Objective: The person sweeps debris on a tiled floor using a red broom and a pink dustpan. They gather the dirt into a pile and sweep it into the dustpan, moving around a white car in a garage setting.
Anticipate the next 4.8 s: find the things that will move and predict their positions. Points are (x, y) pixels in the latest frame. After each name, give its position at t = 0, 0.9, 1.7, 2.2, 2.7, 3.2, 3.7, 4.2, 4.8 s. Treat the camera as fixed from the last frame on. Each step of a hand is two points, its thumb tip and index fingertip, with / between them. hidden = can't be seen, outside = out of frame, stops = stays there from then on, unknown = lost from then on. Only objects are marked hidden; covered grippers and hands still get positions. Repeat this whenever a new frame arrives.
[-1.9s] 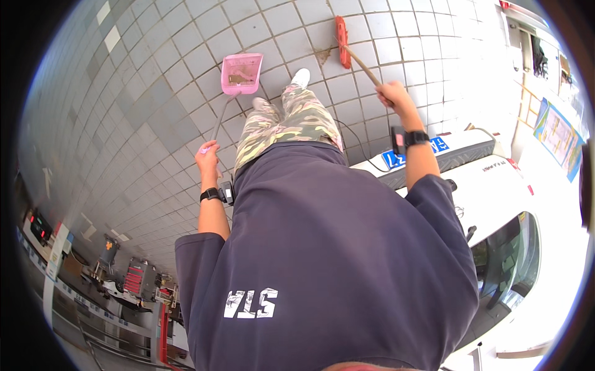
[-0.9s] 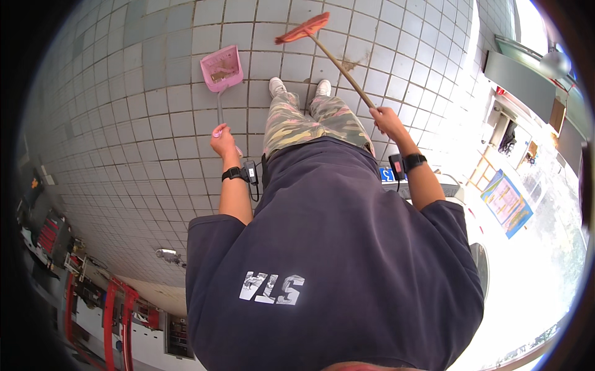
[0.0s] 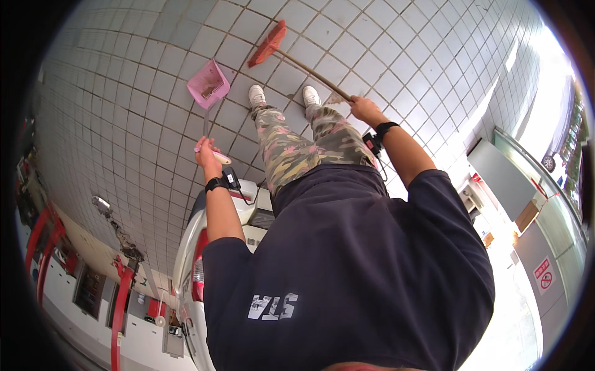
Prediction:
red broom with wooden handle: (269, 45) (247, 30) (330, 53) (349, 26) (337, 64) (343, 20) (322, 70) (264, 21) (308, 48)
pink long-handled dustpan: (208, 84) (235, 96) (231, 94) (232, 93) (229, 97) (232, 97) (228, 101) (223, 104) (219, 105)
left hand: (207, 139)/(204, 136) (235, 152)/(232, 149) (234, 149)/(235, 149) (231, 146)/(232, 148) (233, 146)/(235, 147) stops
right hand: (352, 104)/(352, 102) (336, 63)/(341, 65) (405, 140)/(411, 149) (370, 51)/(377, 68) (406, 145)/(411, 157) (362, 45)/(369, 59) (398, 151)/(406, 157) (354, 79)/(367, 87) (398, 119)/(409, 128)

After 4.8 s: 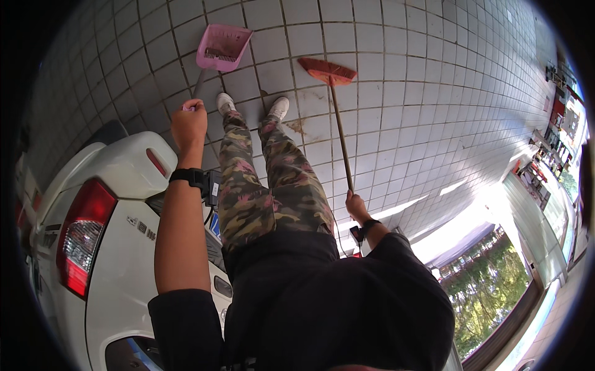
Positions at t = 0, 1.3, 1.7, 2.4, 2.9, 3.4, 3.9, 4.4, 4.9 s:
red broom with wooden handle: (329, 72) (316, 97) (314, 64) (294, 69) (287, 92) (269, 93) (324, 115) (355, 105) (376, 147)
pink long-handled dustpan: (223, 48) (214, 54) (203, 67) (211, 81) (228, 78) (235, 76) (238, 75) (263, 115) (279, 141)
left hand: (199, 103)/(200, 104) (202, 103)/(204, 102) (208, 100)/(209, 99) (203, 95)/(204, 94) (192, 94)/(195, 94) (194, 93)/(195, 91) (201, 116)/(201, 112) (200, 180)/(196, 171) (216, 194)/(213, 185)
right hand: (350, 189)/(351, 201) (349, 211)/(351, 221) (345, 189)/(344, 202) (333, 186)/(338, 194) (338, 215)/(343, 221) (336, 190)/(340, 196) (355, 220)/(356, 228) (339, 193)/(337, 193) (348, 225)/(343, 229)

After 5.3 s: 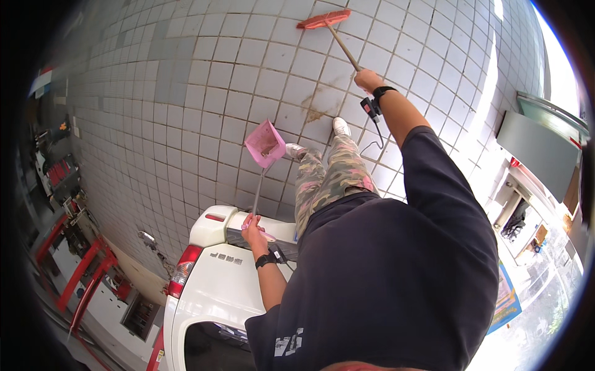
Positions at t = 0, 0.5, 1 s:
red broom with wooden handle: (325, 19) (349, 84) (370, 32)
pink long-handled dustpan: (265, 145) (279, 141) (285, 132)
left hand: (255, 216)/(252, 213) (258, 208)/(255, 205) (262, 205)/(258, 201)
right hand: (359, 85)/(362, 87) (388, 159)/(393, 172) (393, 99)/(396, 107)

